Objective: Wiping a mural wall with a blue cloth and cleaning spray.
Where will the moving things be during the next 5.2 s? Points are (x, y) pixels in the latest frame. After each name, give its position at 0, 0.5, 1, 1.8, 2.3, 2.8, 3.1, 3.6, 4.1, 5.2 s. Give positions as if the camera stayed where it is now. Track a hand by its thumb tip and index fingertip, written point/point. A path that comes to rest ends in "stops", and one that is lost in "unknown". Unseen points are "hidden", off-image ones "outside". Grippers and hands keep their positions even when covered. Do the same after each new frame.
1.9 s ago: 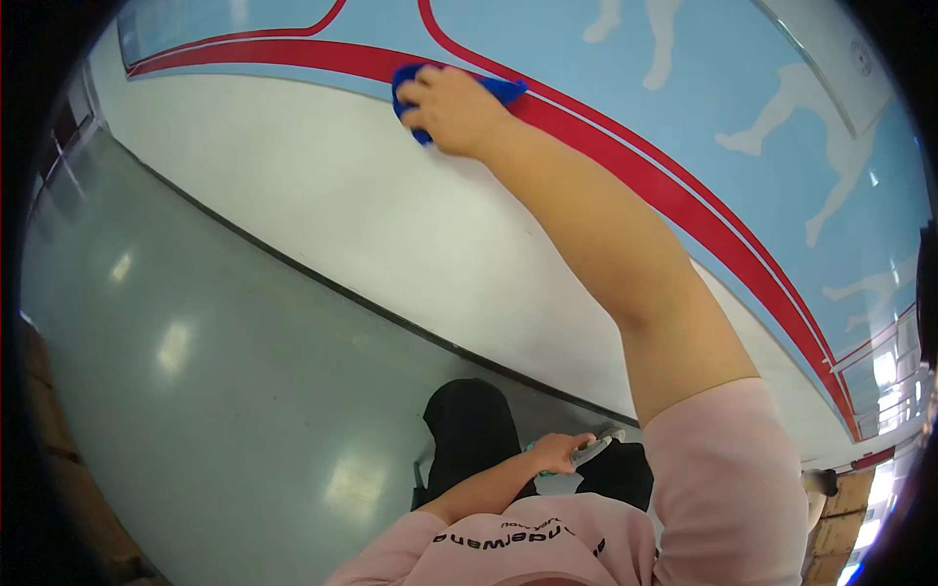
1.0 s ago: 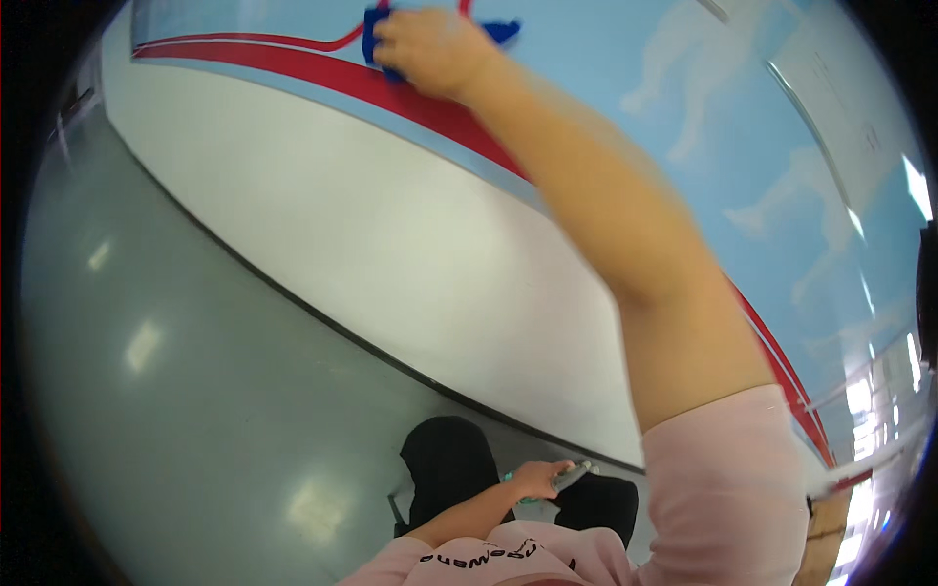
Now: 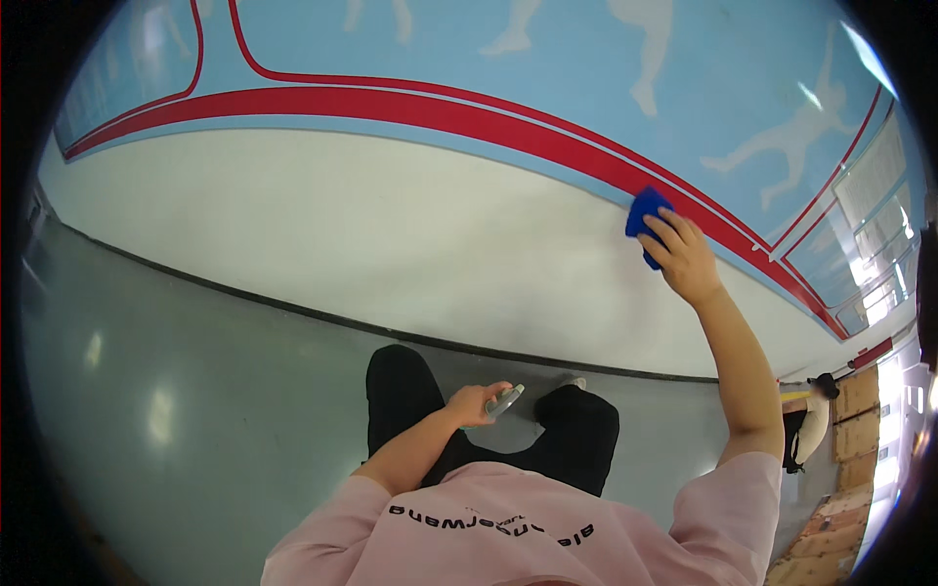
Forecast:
blue cleaning cloth: (651, 221) (549, 84) (509, 94) (534, 395) (496, 375) (499, 376) (500, 376) (495, 376) (619, 244) (575, 210)
green spray bottle with grey trigger: (498, 403) (494, 399) (489, 397) (492, 397) (467, 382) (462, 395) stops
left hand: (490, 415)/(506, 387) (485, 414)/(502, 384) (478, 409)/(495, 382) (479, 416)/(499, 382) (467, 392)/(472, 352) (461, 404)/(471, 367) (461, 402)/(470, 369) (462, 396)/(467, 370) (461, 395)/(471, 361) (460, 404)/(471, 372)
right hand: (656, 250)/(641, 235) (558, 114)/(529, 93) (506, 114)/(471, 95) (525, 386)/(531, 372) (503, 353)/(493, 347) (509, 358)/(499, 357) (499, 374)/(500, 358) (491, 372)/(492, 358) (600, 240)/(627, 235) (578, 224)/(568, 204)

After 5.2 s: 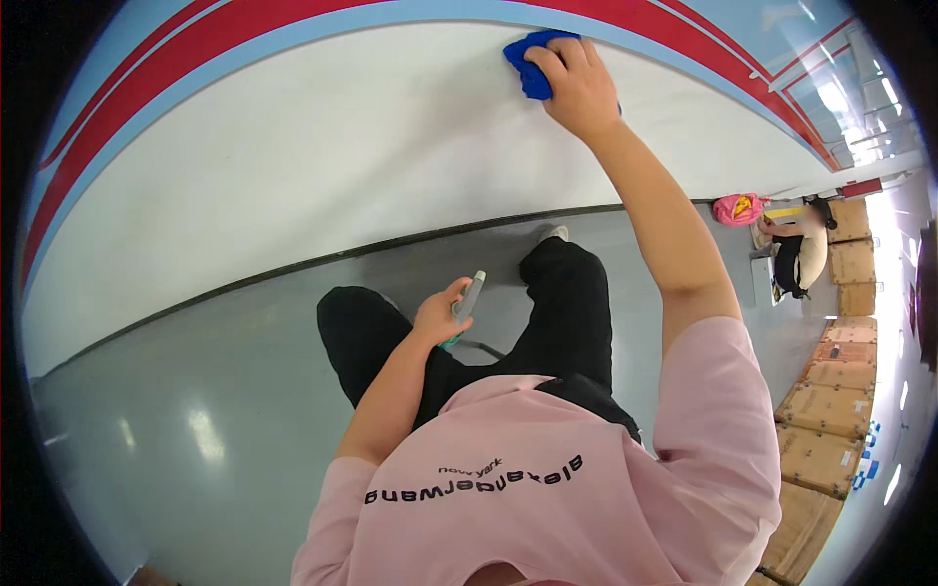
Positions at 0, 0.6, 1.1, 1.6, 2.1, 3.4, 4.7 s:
blue cleaning cloth: (538, 62) (410, 68) (373, 139) (384, 161) (436, 177) (374, 175) outside
green spray bottle with grey trigger: (463, 308) (470, 305) (475, 304) (484, 301) (494, 291) (480, 287) (448, 306)
left hand: (464, 322)/(462, 281) (467, 321)/(468, 284) (472, 325)/(473, 288) (480, 321)/(479, 286) (489, 310)/(489, 277) (475, 311)/(477, 274) (450, 319)/(446, 278)
right hand: (545, 78)/(526, 56) (418, 94)/(387, 90) (364, 168)/(353, 168) (378, 192)/(368, 190) (425, 211)/(417, 206) (380, 197)/(360, 202) (655, 5)/outside

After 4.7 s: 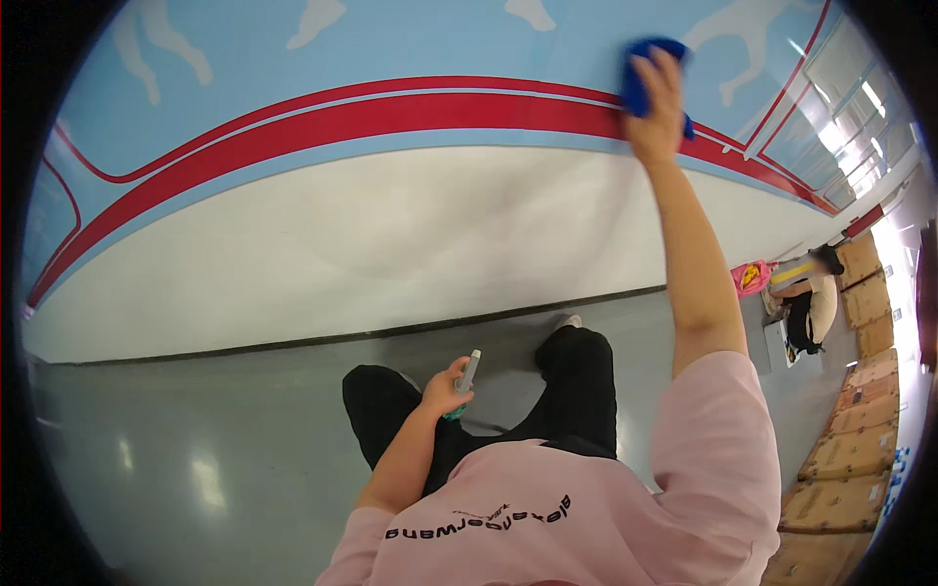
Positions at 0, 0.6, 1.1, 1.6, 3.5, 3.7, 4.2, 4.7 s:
blue cleaning cloth: (651, 81) (440, 131) (726, 133) (575, 74) hidden (514, 38) (724, 171) (606, 144)
green spray bottle with grey trigger: (463, 384) (458, 388) (456, 396) (452, 401) (458, 405) (456, 403) (458, 405) (451, 409)
left hand: (465, 396)/(462, 358) (461, 401)/(463, 364) (454, 407)/(463, 378) (445, 414)/(456, 384) (447, 416)/(462, 386) (446, 416)/(460, 385) (447, 416)/(462, 389) (439, 417)/(458, 391)
right hand: (624, 97)/(628, 57) (423, 169)/(389, 154) (708, 134)/(731, 117) (567, 104)/(547, 88) (715, 57)/(740, 35) (474, 59)/(440, 44) (722, 161)/(747, 154) (589, 162)/(605, 132)

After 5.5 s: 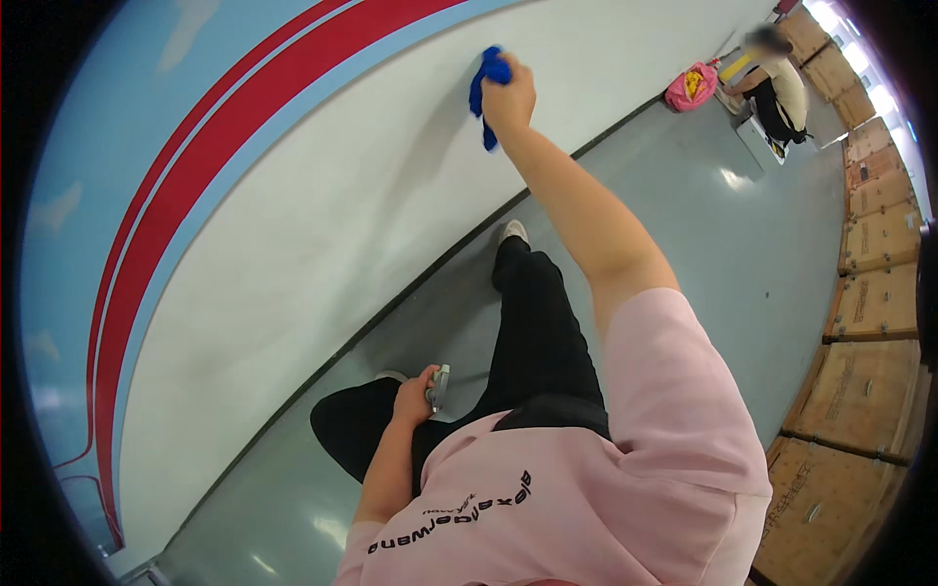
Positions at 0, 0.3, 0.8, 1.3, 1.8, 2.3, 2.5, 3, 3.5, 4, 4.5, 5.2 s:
blue cleaning cloth: (488, 86) (478, 101) (318, 170) (267, 219) (313, 221) (315, 195) (322, 209) (313, 202) (294, 195) (287, 196) (279, 199) (510, 67)
green spray bottle with grey trigger: (437, 390) (438, 389) (446, 381) (454, 375) (457, 373) (457, 368) (456, 370) (456, 369) (455, 368) (453, 369) (452, 371) (452, 377)
left hand: (426, 402)/(431, 369) (430, 400)/(433, 366) (437, 397)/(438, 362) (446, 399)/(444, 361) (454, 391)/(450, 360) (454, 389)/(449, 358) (454, 388)/(447, 357) (456, 392)/(446, 356) (455, 388)/(445, 354) (452, 388)/(442, 354) (446, 388)/(443, 356) (447, 395)/(441, 363)
right hand: (485, 76)/(492, 57) (473, 90)/(489, 65) (323, 197)/(298, 157) (284, 236)/(239, 242) (329, 237)/(301, 237) (329, 199)/(286, 189) (352, 212)/(299, 207) (339, 193)/(291, 186) (323, 189)/(280, 179) (304, 176)/(269, 171) (302, 186)/(260, 187) (543, 64)/(524, 38)

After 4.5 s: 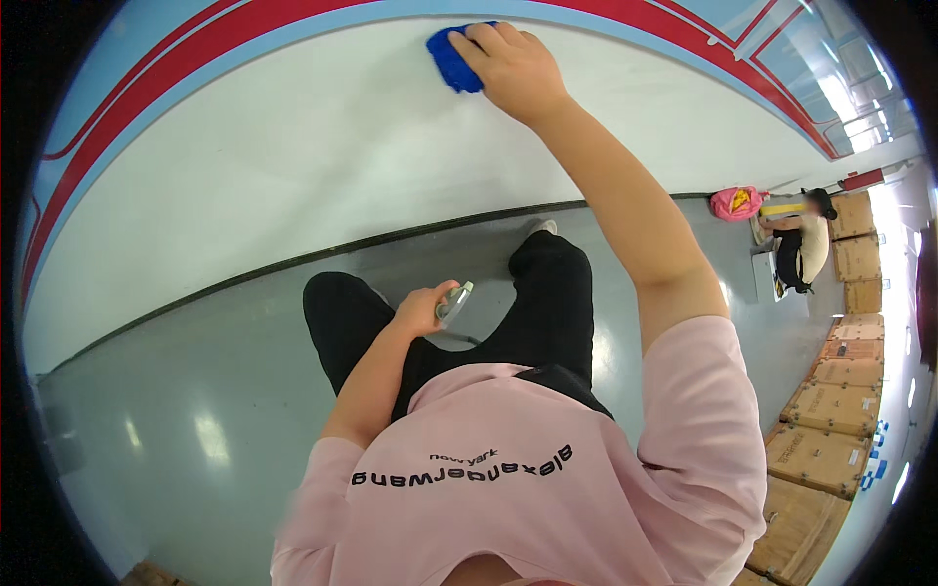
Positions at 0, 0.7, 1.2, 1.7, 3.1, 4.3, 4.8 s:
blue cleaning cloth: (460, 56) (642, 98) (538, 53) (505, 152) (546, 170) (467, 245) (447, 254)
green spray bottle with grey trigger: (451, 305) (446, 312) (436, 317) (437, 314) (443, 315) (431, 292) (447, 300)
left hand: (437, 318)/(451, 287) (432, 326)/(444, 294) (423, 331)/(437, 295) (418, 331)/(437, 294) (427, 329)/(444, 294) (438, 307)/(431, 262) (453, 300)/(438, 252)
right hand: (483, 62)/(456, 36) (665, 111)/(664, 86) (505, 82)/(505, 59) (506, 162)/(503, 153) (551, 147)/(557, 151) (481, 238)/(464, 228) (458, 260)/(449, 235)

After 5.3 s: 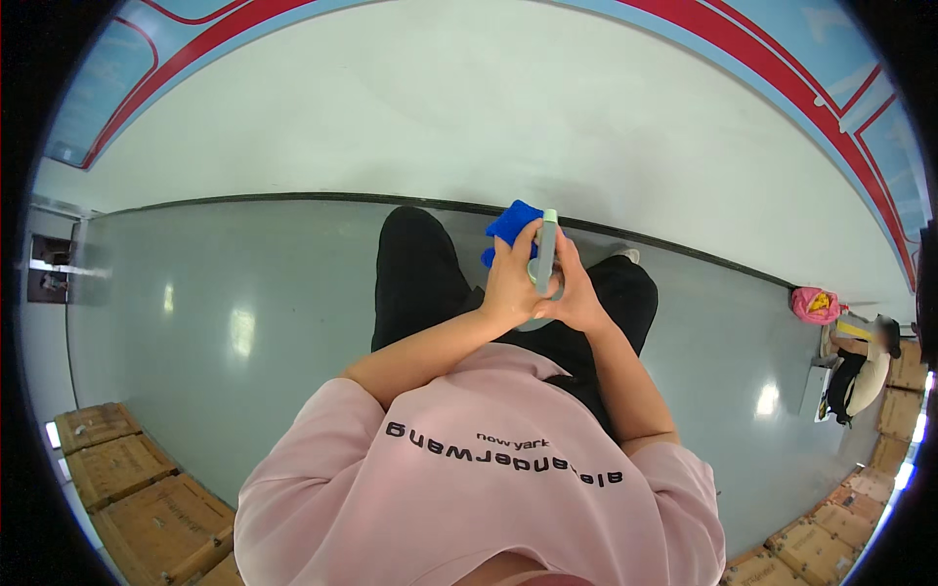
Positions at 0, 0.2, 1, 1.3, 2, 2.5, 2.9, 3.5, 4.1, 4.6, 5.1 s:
blue cleaning cloth: (513, 227) (531, 234) (516, 226) (516, 235) (541, 232) (435, 74) (480, 32) (545, 47) (541, 54) (650, 82) (470, 46)
green spray bottle with grey trigger: (544, 265) (569, 279) (569, 292) (562, 302) (562, 305) (598, 305) (586, 308) stops
left hand: (548, 276)/(535, 222) (558, 289)/(557, 234) (513, 225)/(500, 191) (513, 217)/(513, 203) (540, 237)/(542, 212) (446, 81)/(415, 65) (491, 58)/(486, 26) (542, 63)/(568, 43) (521, 72)/(547, 53) (636, 89)/(664, 87) (450, 53)/(481, 25)
right hand: (524, 306)/(548, 221) (538, 298)/(564, 228) (605, 265)/(588, 237) (581, 278)/(564, 238) (539, 276)/(552, 260) (608, 272)/(607, 261) (594, 275)/(589, 269) (594, 272)/(590, 267) (590, 271)/(589, 268) stops

